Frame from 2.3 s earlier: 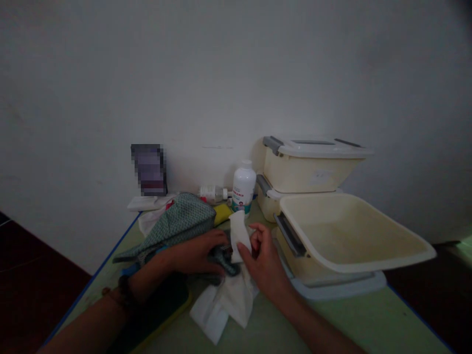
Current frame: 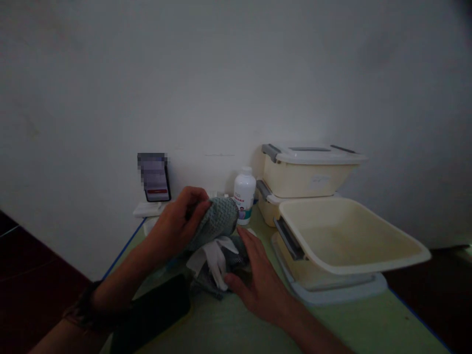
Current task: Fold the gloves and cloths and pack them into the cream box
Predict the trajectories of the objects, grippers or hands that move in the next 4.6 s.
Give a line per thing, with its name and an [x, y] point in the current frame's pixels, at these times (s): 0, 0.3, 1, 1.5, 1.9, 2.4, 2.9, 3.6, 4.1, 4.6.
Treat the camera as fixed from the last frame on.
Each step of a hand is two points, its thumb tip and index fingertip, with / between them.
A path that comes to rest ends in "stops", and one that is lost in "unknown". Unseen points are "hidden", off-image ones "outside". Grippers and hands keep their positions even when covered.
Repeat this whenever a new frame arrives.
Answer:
red roll of bags with label: [203, 207] [203, 207] [187, 216] [196, 216] [199, 203] [208, 203] [209, 215] [206, 197] [208, 208] [207, 210]
green textured cloth: [214, 220] [176, 255] [168, 255] stops
left hand: [206, 204]/[205, 202] [205, 231]/[204, 233] [181, 214]/[186, 211] [188, 230]/[196, 209] [194, 212]/[199, 188] [204, 212]/[210, 176] [197, 239]/[209, 180] [197, 214]/[201, 169] [202, 223]/[209, 175] [199, 226]/[201, 167]
right hand: [226, 277]/[238, 231] [224, 262]/[228, 244] [220, 258]/[217, 255] [225, 237]/[224, 236] [211, 220]/[216, 185] [204, 231]/[217, 169] [209, 252]/[208, 176] [201, 205]/[220, 172] [208, 204]/[213, 179] [206, 215]/[211, 175]

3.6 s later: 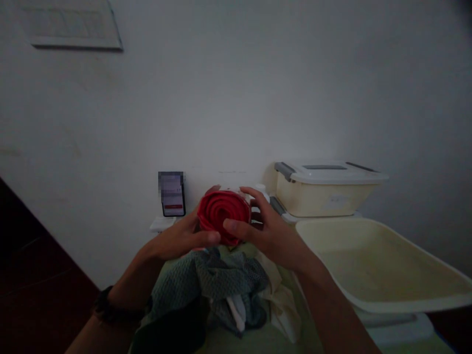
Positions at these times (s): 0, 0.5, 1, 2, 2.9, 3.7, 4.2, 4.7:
red roll of bags with label: [224, 216] [226, 228] [224, 230] [229, 215] [221, 220] [240, 219] [341, 206] [391, 225]
left hand: [219, 236]/[219, 188] [224, 246]/[227, 195] [221, 248]/[219, 187] [229, 222]/[230, 195] [231, 214]/[221, 203] [241, 213]/[227, 197] [290, 233]/[267, 217] [325, 247]/[301, 231]
right hand: [224, 228]/[238, 192] [230, 227]/[231, 199] [228, 237]/[230, 195] [219, 249]/[233, 186] [273, 246]/[274, 224] [255, 235]/[263, 201] [339, 214]/[337, 195] [386, 226]/[381, 216]

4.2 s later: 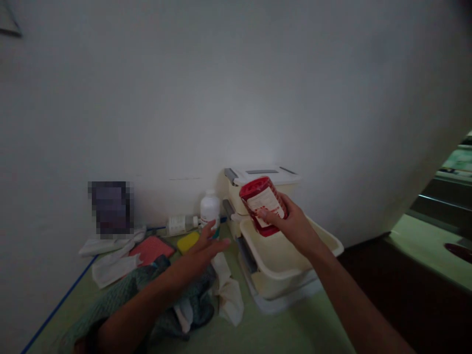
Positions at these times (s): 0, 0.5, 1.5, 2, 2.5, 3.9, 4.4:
red roll of bags with label: [263, 206] [294, 215] [208, 274] [190, 286] [270, 258] stops
open cream box: [284, 256] [290, 253] [200, 274] [201, 279] [202, 272] [288, 252] [295, 251]
left hand: [229, 234]/[216, 221] [260, 240]/[246, 229] [162, 259]/[158, 238] [163, 266]/[162, 240] [157, 262]/[156, 240] [252, 237]/[247, 230] [207, 257]/[205, 262]
right hand: [259, 212]/[264, 196] [293, 216]/[295, 209] [193, 259]/[198, 277] [171, 279]/[193, 298] [228, 240]/[227, 238] [303, 218]/[313, 223] [240, 238]/[246, 231]

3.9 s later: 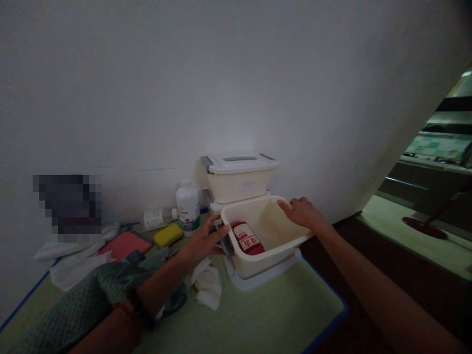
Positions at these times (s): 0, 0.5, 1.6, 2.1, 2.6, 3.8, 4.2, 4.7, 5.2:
white rubber glove: [207, 283] [207, 283] [177, 270] [168, 271] [149, 255] [151, 262] [157, 268] [152, 294] [151, 294]
left hand: [229, 225]/[225, 218] [180, 248]/[179, 253] [156, 273]/[161, 257] [154, 274]/[157, 277] [131, 243]/[135, 247] [140, 248]/[137, 243] [145, 250]/[140, 239] [142, 247]/[138, 236] [139, 248]/[147, 247]
right hand: [281, 202]/[291, 207] [213, 226]/[221, 219] [192, 268]/[184, 247] [184, 276]/[177, 270] [178, 265]/[176, 264] [166, 300]/[171, 279] [182, 258]/[180, 265] [180, 279]/[179, 254] [157, 296]/[162, 298]

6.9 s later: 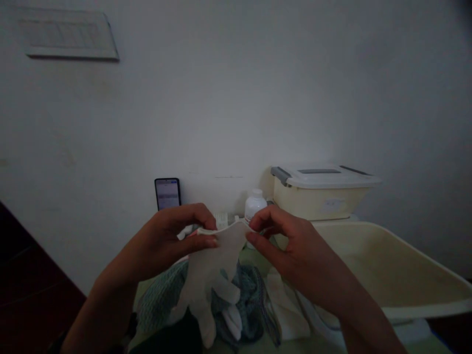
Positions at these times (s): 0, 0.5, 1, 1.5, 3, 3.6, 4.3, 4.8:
white rubber glove: [210, 270] [225, 270] [221, 275] [223, 282] [224, 285] [235, 297] [233, 289] [232, 290]
right hand: [248, 234]/[251, 236] [253, 238]/[256, 236] [260, 249]/[253, 235] [256, 257]/[255, 251] [250, 258]/[255, 245] [258, 275]/[265, 273] [257, 260]/[258, 252] [257, 271]/[256, 263]

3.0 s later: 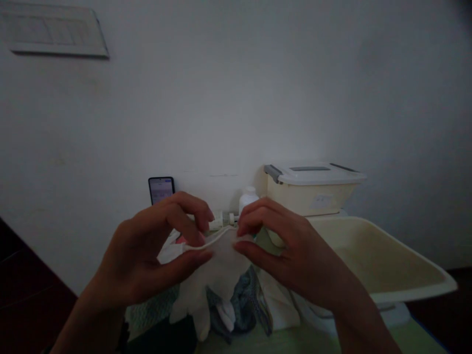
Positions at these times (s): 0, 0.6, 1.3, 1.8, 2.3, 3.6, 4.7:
white rubber glove: [212, 275] [220, 285] [222, 280] [220, 281] [221, 281] [218, 267] [216, 263]
left hand: [207, 248]/[202, 253] [190, 284]/[176, 274] [210, 261]/[210, 255] [205, 250]/[198, 263] [210, 255]/[210, 258] [206, 224]/[200, 220] [202, 214]/[196, 206]
right hand: [239, 250]/[243, 238] [243, 264]/[250, 263] [244, 252]/[246, 245] [244, 262]/[244, 256] [248, 255]/[250, 251] [252, 222]/[256, 225] [256, 221]/[251, 211]

